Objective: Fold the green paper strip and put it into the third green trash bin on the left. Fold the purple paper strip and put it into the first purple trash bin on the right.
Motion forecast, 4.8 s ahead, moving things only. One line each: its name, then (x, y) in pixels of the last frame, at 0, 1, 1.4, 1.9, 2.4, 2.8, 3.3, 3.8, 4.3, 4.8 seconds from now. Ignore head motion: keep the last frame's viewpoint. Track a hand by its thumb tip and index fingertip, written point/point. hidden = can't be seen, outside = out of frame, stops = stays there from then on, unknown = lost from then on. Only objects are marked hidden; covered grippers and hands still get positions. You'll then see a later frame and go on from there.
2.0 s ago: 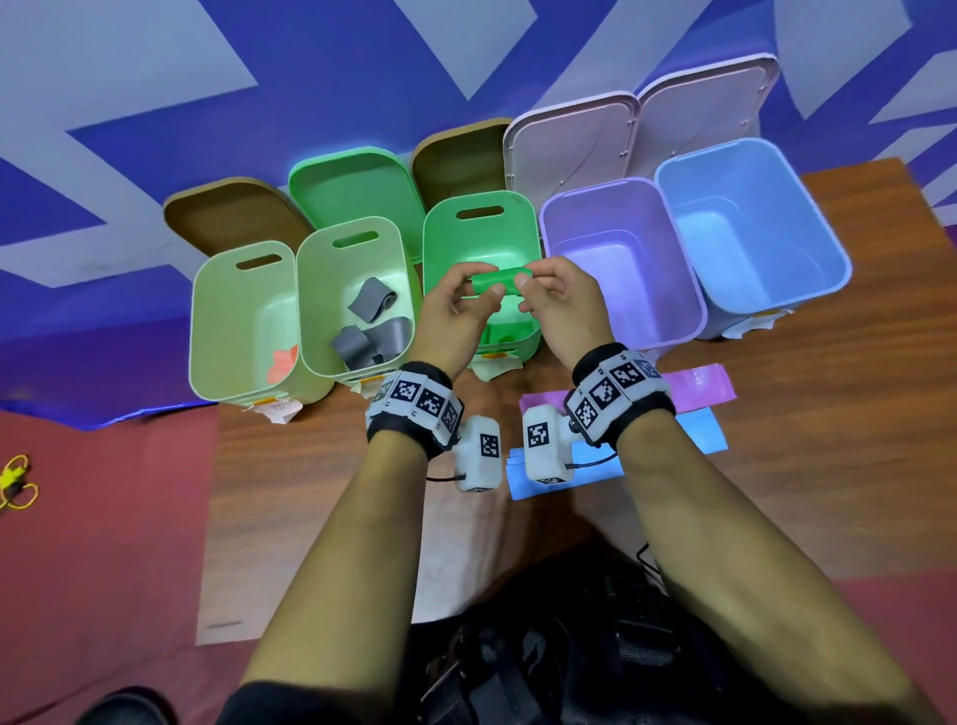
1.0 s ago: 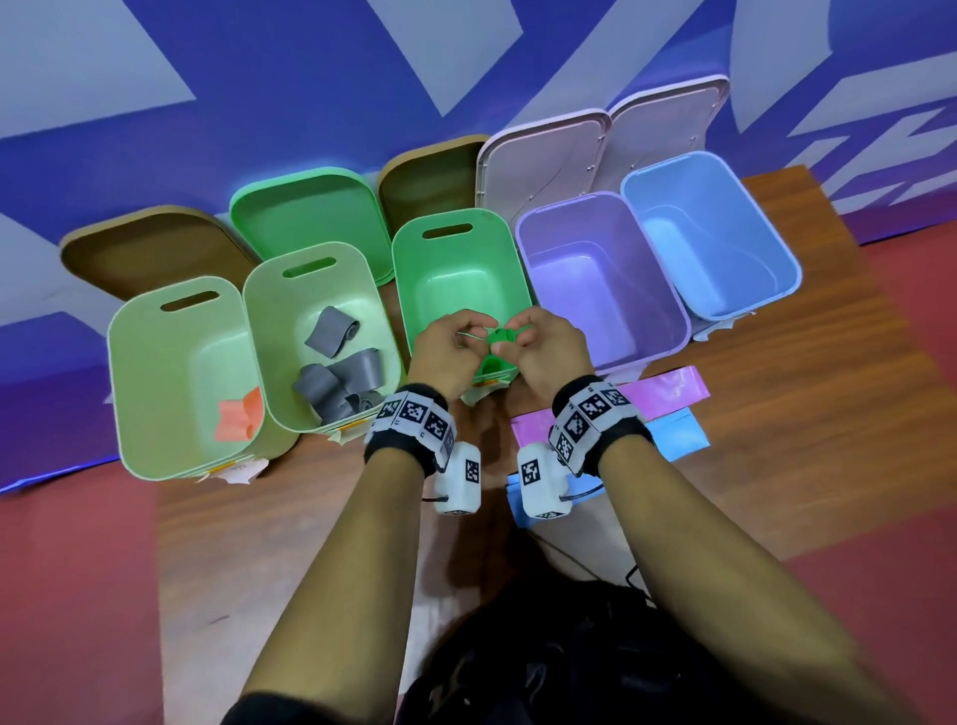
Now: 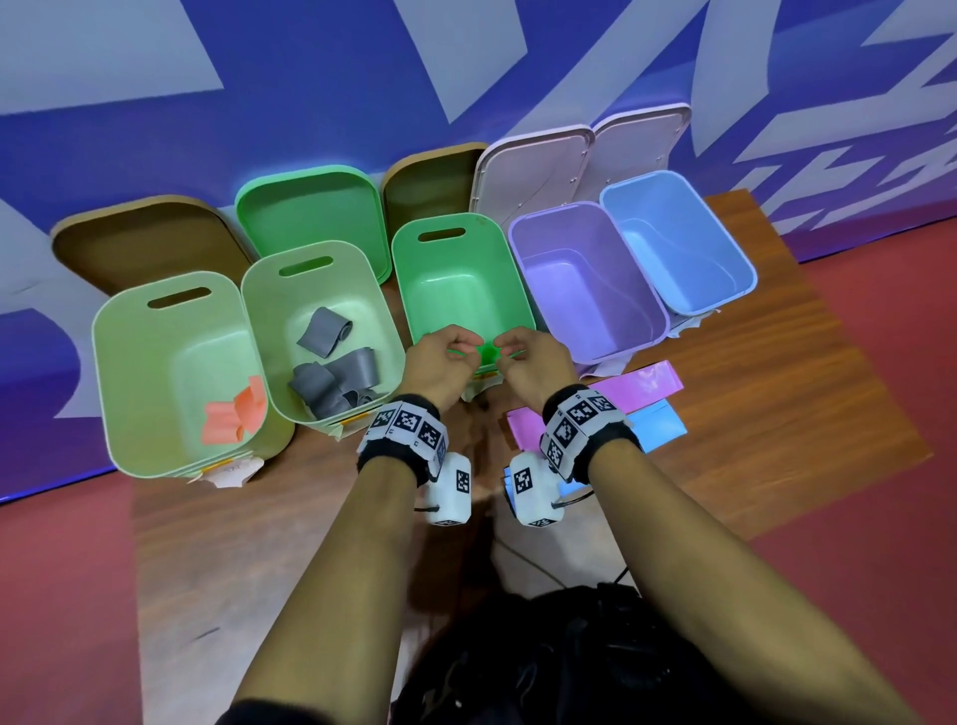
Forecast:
purple paper strip: (613, 393) (613, 393) (613, 393) (595, 403) (622, 391) (590, 368) (668, 321) (672, 282) (666, 272) (663, 267)
left hand: (472, 355)/(484, 345) (525, 390)/(538, 383) (518, 420)/(526, 414) (500, 439)/(520, 416) (540, 397)/(558, 385) (611, 352)/(623, 345) (708, 258)/(723, 252) (724, 197)/(739, 188) (707, 163)/(726, 150) (712, 195)/(726, 185)
right hand: (508, 359)/(497, 343) (557, 387)/(537, 382) (554, 411)/(537, 409) (528, 437)/(519, 427) (559, 395)/(550, 394) (629, 344)/(627, 350) (729, 253)/(721, 258) (763, 188)/(772, 184) (736, 149)/(747, 149) (728, 198)/(735, 192)

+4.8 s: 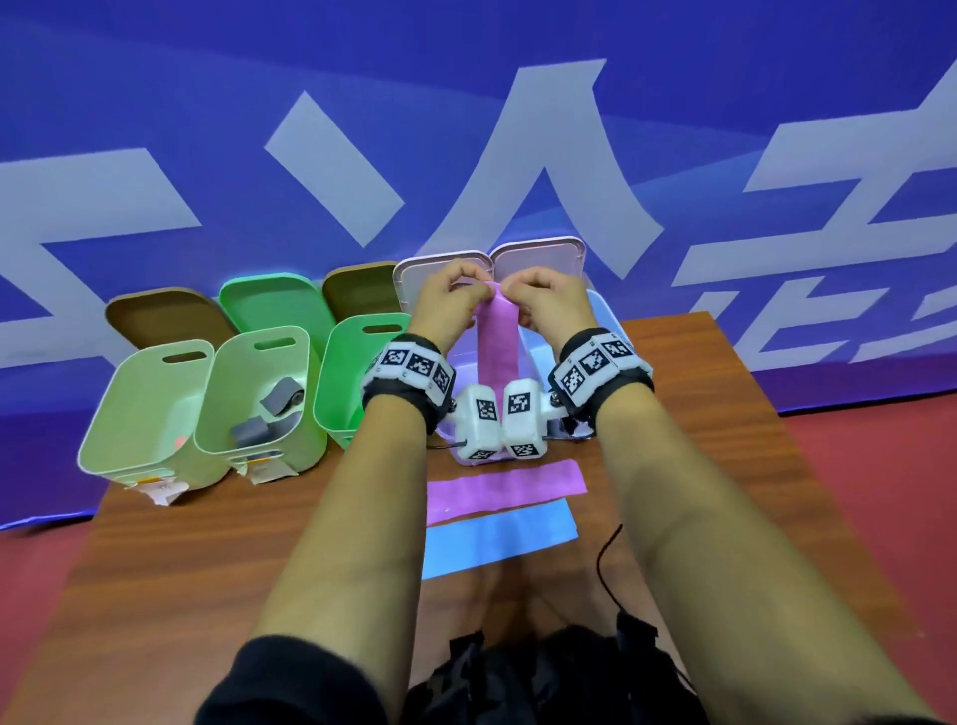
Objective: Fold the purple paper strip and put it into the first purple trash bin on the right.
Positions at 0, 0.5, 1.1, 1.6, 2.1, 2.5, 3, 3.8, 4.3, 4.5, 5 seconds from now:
purple paper strip: (498, 356) (497, 380) (502, 380) (502, 375) (497, 372) (497, 372) (502, 369) (499, 366) (501, 363) (501, 361) (493, 348)
left hand: (490, 295)/(489, 287) (491, 303)/(494, 319) (494, 327)/(500, 323) (491, 323)/(498, 321) (493, 318)/(496, 308) (487, 313)/(492, 311) (491, 318)/(498, 320) (489, 317)/(494, 310) stops
right hand: (507, 298)/(503, 293) (502, 317)/(501, 310) (505, 324)/(506, 315) (502, 326)/(507, 318) (508, 312)/(505, 310) (505, 315)/(505, 305) (506, 321)/(506, 311) (509, 313)/(508, 299) (513, 313)/(511, 300) (512, 316)/(510, 304) (515, 309)/(513, 296)

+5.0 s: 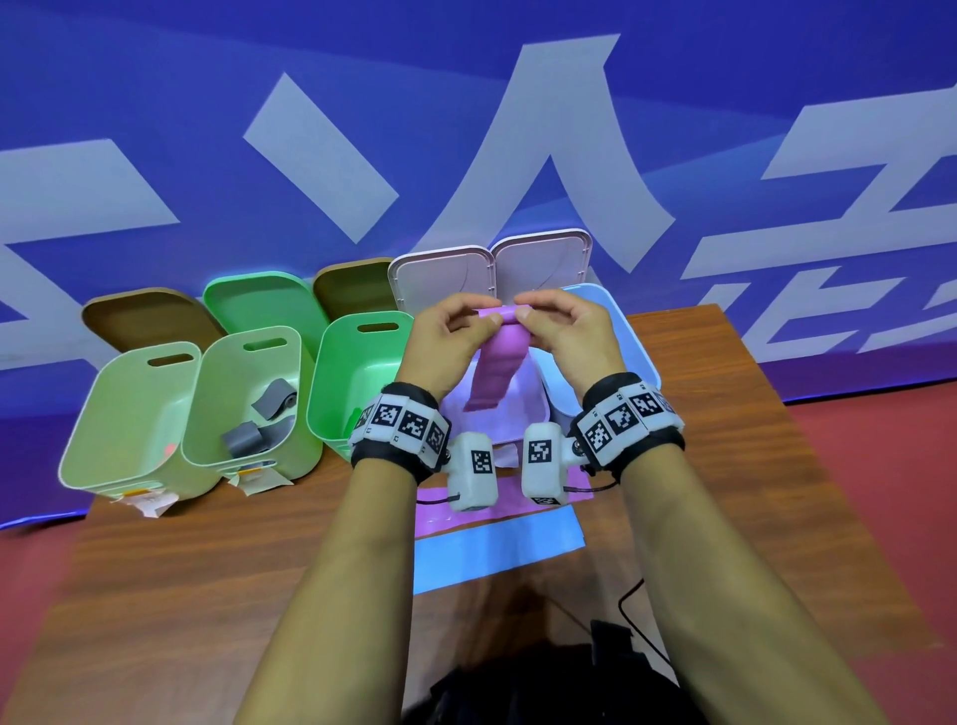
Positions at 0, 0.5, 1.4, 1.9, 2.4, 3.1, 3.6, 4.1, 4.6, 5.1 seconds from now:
left hand: (495, 320)/(498, 309) (497, 316)/(495, 305) (493, 321)/(496, 313) (495, 323)/(497, 320) (499, 324)/(493, 318) (490, 336)/(492, 313) (496, 334)/(493, 316) (488, 328)/(487, 327) (488, 331)/(486, 325) (493, 334)/(494, 327)
right hand: (521, 315)/(519, 300) (516, 317)/(514, 300) (515, 321)/(514, 309) (519, 327)/(515, 308) (516, 334)/(510, 312) (518, 327)/(510, 311) (516, 338)/(506, 310) (507, 330)/(500, 317) (506, 329)/(500, 316) (511, 329)/(505, 322)

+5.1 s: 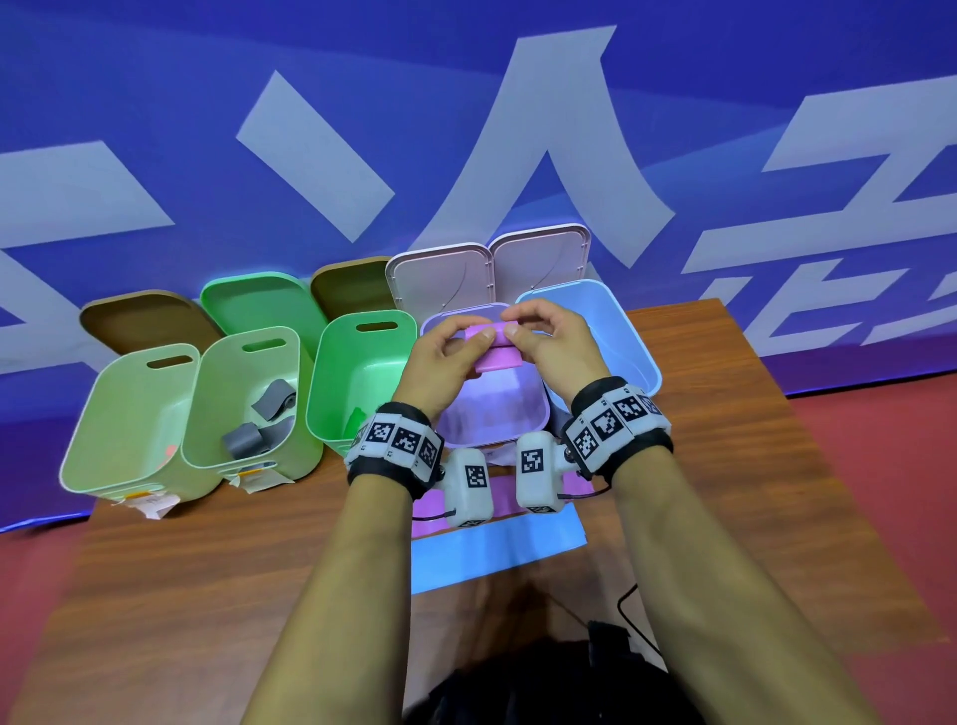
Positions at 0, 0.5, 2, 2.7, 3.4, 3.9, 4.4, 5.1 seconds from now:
purple paper strip: (495, 342) (490, 343) (496, 402) (470, 388) stops
purple paper strip: (504, 496) (504, 496) (504, 496) (504, 496) (504, 496) (504, 496) (500, 493) (455, 506)
left hand: (491, 333)/(492, 326) (486, 339)/(489, 341) (480, 409)/(486, 395) (474, 414)/(480, 403) (398, 476)/(402, 477) (384, 504)/(399, 493) (400, 508)/(418, 496) (440, 468)/(434, 470)
right hand: (509, 328)/(503, 320) (508, 344)/(501, 329) (509, 395)/(495, 389) (500, 396)/(487, 395) (432, 462)/(418, 464) (429, 502)/(414, 504) (421, 508)/(412, 502) (448, 479)/(439, 487)

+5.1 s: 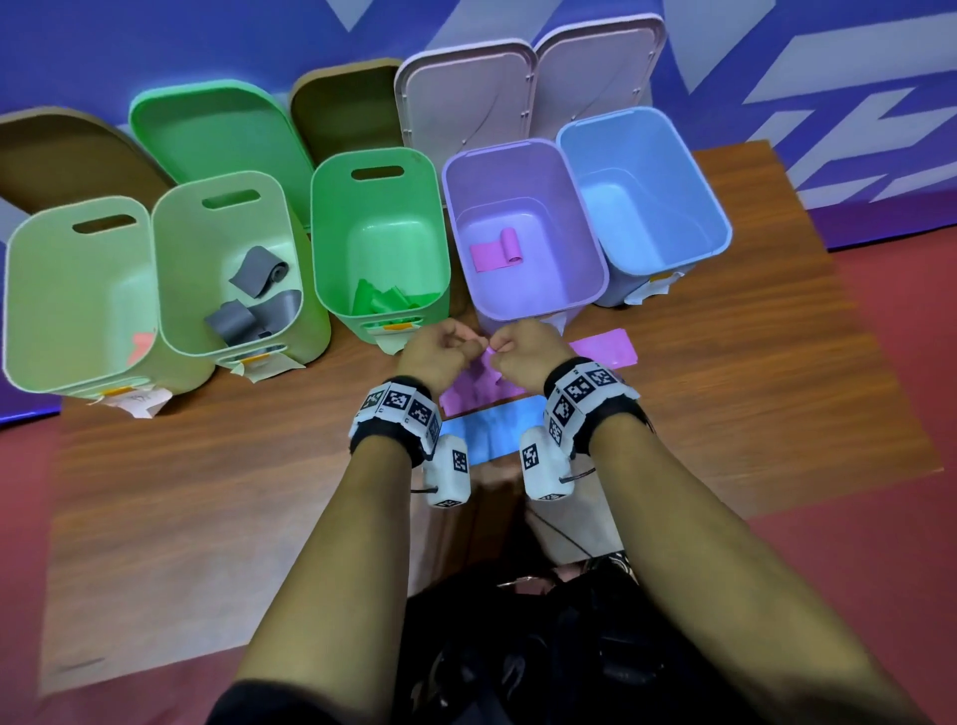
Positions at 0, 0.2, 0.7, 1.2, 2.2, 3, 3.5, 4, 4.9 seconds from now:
purple paper strip: (501, 383) (530, 351) (608, 264) (628, 229) (615, 212) (606, 226) (599, 224) (597, 214) (593, 211)
left hand: (487, 343)/(481, 345) (510, 312)/(503, 319) (578, 191)/(569, 207) (607, 128)/(613, 119) (598, 101)/(604, 84) (596, 105)/(601, 103) (589, 110)/(591, 98) (588, 101)/(590, 94) (581, 109)/(587, 103)
right hand: (500, 354)/(491, 363) (531, 315)/(520, 328) (614, 204)/(590, 204) (637, 123)/(633, 108) (627, 101)/(618, 84) (620, 113)/(612, 102) (618, 101)/(610, 99) (619, 97)/(614, 86) (618, 104)/(615, 95)

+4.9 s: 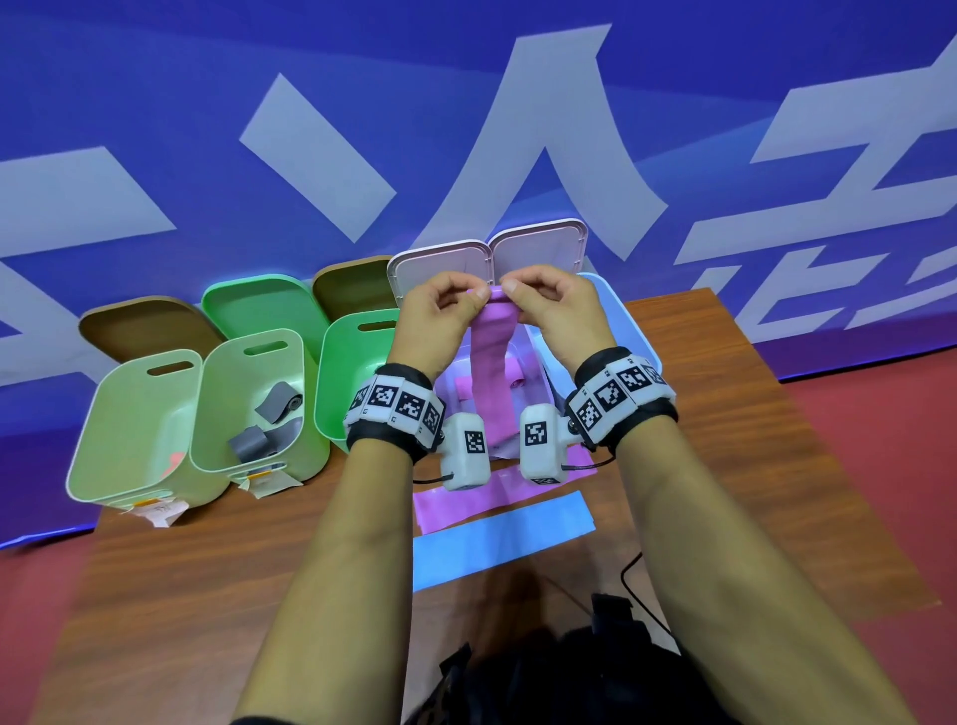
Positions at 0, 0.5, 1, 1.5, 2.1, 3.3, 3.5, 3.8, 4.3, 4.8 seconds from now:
purple paper strip: (490, 362) (487, 349) (495, 344) (495, 343) (487, 343) (493, 342) stops
right hand: (509, 291)/(504, 287) (507, 294)/(503, 289) (506, 294)/(503, 287) (506, 294)/(503, 287) (507, 300)/(502, 294) (506, 304)/(501, 294) (510, 311)/(503, 292) (509, 300)/(502, 294) stops

